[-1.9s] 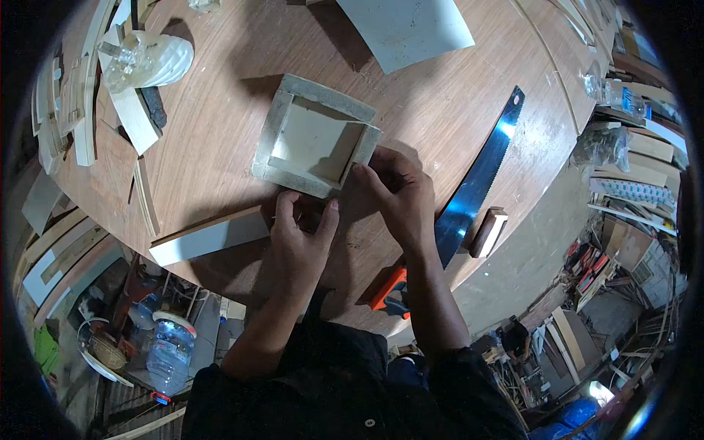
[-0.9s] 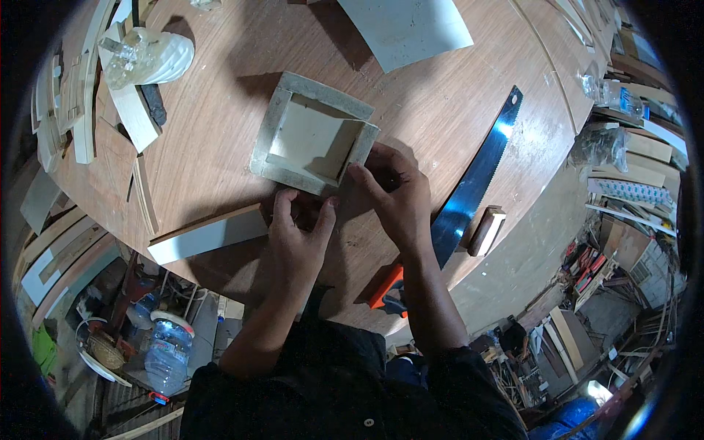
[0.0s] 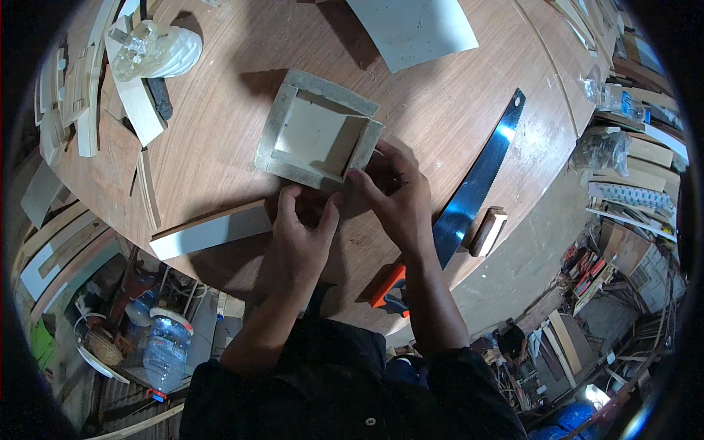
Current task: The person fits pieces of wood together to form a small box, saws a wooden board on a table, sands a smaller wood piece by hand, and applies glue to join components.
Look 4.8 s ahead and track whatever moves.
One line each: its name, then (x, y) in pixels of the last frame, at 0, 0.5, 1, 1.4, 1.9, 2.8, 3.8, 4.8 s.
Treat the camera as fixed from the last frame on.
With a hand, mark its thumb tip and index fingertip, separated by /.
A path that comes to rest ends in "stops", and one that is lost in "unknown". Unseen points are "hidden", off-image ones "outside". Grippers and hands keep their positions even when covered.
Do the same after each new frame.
long thin wooden strip: (343, 198) (343, 203) (343, 205) (343, 211) (389, 282) (402, 368) (274, 320) (335, 253)
hand saw with orange handle: (459, 214) (459, 214) (459, 214) (459, 214) (459, 214) (459, 214) (459, 214) (443, 243)
sanding block: (488, 232) (488, 232) (488, 232) (488, 232) (488, 232) (488, 232) (471, 201) (393, 201)
left hand: (336, 200)/(310, 188) (338, 198)/(311, 188) (341, 199)/(314, 189) (342, 201)/(315, 191) (385, 288)/(373, 271) (404, 365)/(390, 357) (282, 320)/(261, 315) (350, 261)/(330, 246)
right hand: (354, 174)/(370, 145) (348, 182)/(372, 139) (350, 180)/(374, 139) (352, 183)/(378, 141) (397, 287)/(434, 251) (424, 382)/(446, 344) (448, 205)/(474, 200) (374, 295)/(391, 284)

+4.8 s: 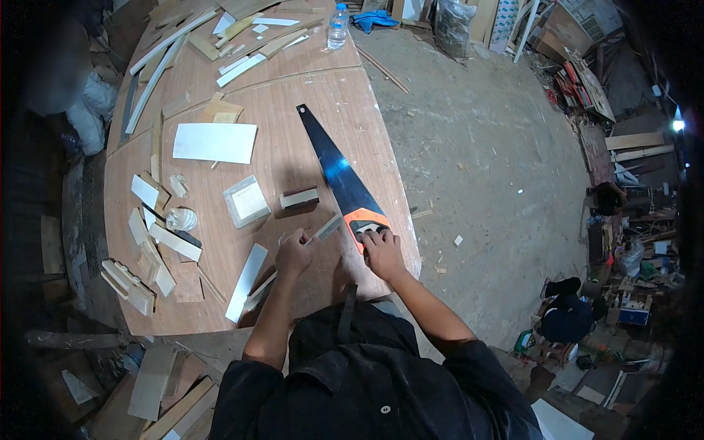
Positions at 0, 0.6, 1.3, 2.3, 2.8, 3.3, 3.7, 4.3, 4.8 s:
long thin wooden strip: (308, 243) (334, 239) (394, 218) (398, 213) stops
hand saw with orange handle: (347, 187) (396, 191) (468, 215) (465, 207) (470, 204) (469, 204) (471, 206) (474, 202) (440, 200)
left hand: (316, 239)/(305, 243) (347, 233)/(333, 238) (402, 218)/(394, 211) (401, 212)/(398, 206) (401, 213)/(402, 207) (402, 215)/(403, 208) stops
right hand: (368, 253)/(364, 236) (420, 245)/(425, 239) (484, 261)/(487, 258) (485, 249)/(487, 247) (488, 246)/(490, 245) (487, 247)/(489, 246) (488, 248)/(490, 248) (485, 246)/(487, 245) (455, 251)/(460, 245)

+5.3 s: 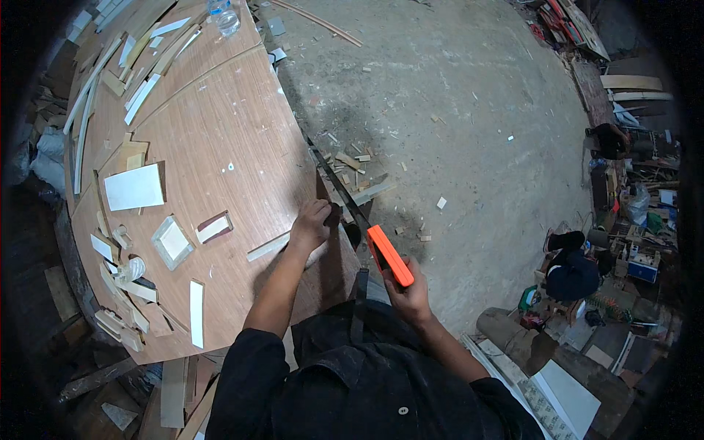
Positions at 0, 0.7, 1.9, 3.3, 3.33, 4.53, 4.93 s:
right hand: (385, 273)/(391, 265) (384, 278)/(391, 269) (376, 280)/(384, 272) (374, 276)/(380, 260) (374, 275)/(380, 260) (372, 281)/(376, 267) (373, 284)/(378, 270)

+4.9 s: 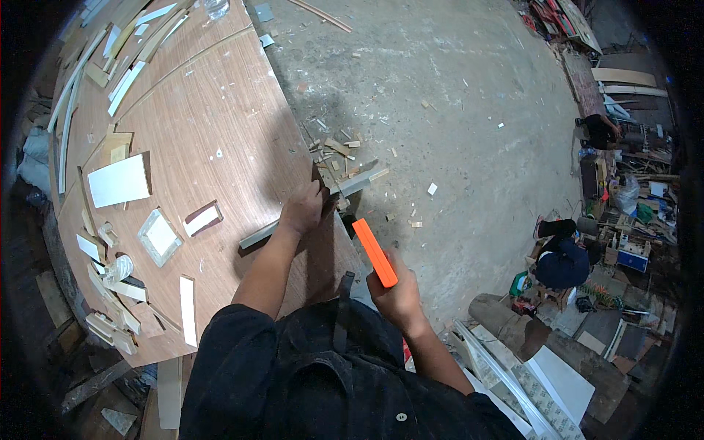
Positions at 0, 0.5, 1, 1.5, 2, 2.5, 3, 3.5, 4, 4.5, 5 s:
hand saw with orange handle: (350, 211) (376, 258) (387, 275) (401, 292) (447, 251) (361, 223) (356, 211) (349, 210) (396, 279) (398, 268) (401, 271)
right hand: (374, 273)/(378, 258) (401, 335)/(411, 323) (418, 367)/(428, 355) (435, 382)/(445, 371) (453, 377)/(459, 372) (390, 293)/(393, 284) (387, 274)/(390, 265) (374, 271)/(379, 259) (428, 363)/(434, 354) (443, 363)/(447, 348) (449, 359)/(454, 346)

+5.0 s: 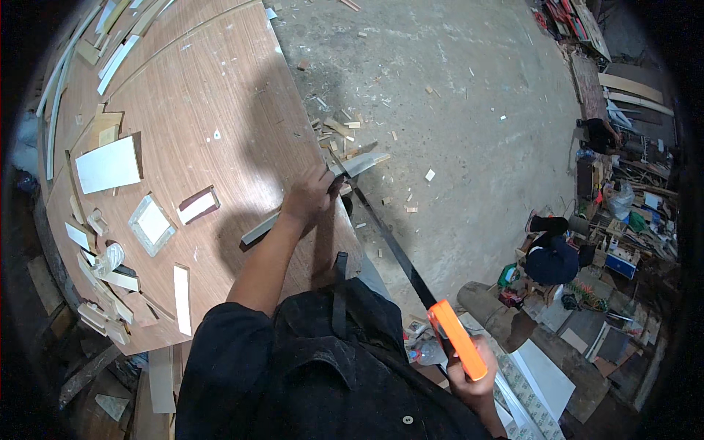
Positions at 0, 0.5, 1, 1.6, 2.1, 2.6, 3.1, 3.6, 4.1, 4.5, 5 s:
hand saw with orange handle: (409, 269) (422, 200) (354, 185) (351, 180) (408, 278) (416, 271) (470, 239) (374, 210) (367, 205) (365, 196) (370, 210)
right hand: (452, 358)/(458, 347) (453, 301)/(456, 294) (384, 246)/(386, 238) (376, 239)/(383, 226) (439, 362)/(444, 353) (459, 357)/(463, 342) (492, 370)/(505, 358) (408, 279)/(411, 272) (399, 270)/(401, 260) (398, 262)/(399, 251) (402, 280)/(403, 274)

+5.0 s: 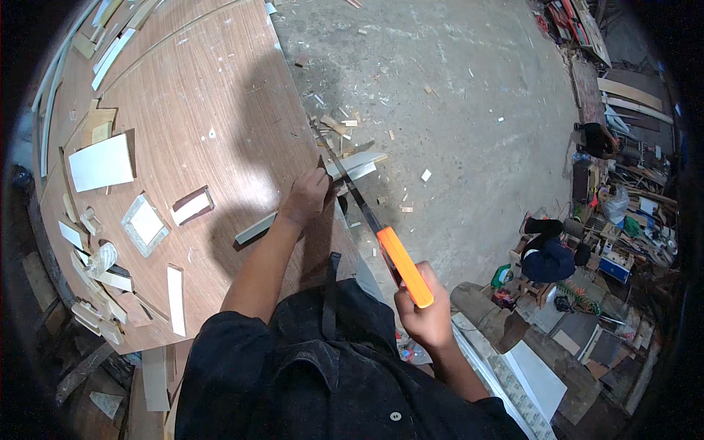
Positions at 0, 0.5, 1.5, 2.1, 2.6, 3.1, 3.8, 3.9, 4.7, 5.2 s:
hand saw with orange handle: (368, 214) (369, 217) (372, 215) (380, 230) (372, 229) (376, 228) (385, 240) (374, 220) (395, 240) (385, 239)
left hand: (332, 189)/(323, 184) (331, 192)/(327, 186) (315, 164)/(313, 147) (316, 158)/(309, 146) (314, 160)/(308, 156) (316, 161)/(310, 158) (313, 160)/(307, 156) (316, 158)/(309, 155) (311, 157)/(304, 156) (312, 151)/(303, 142)
right hand: (399, 287)/(401, 281) (399, 296)/(402, 286) (398, 292)/(405, 275) (412, 307)/(415, 293) (402, 301)/(408, 289) (401, 296)/(408, 287) (413, 310)/(418, 303) (404, 294)/(406, 289) (428, 314)/(429, 302) (415, 325)/(416, 312)

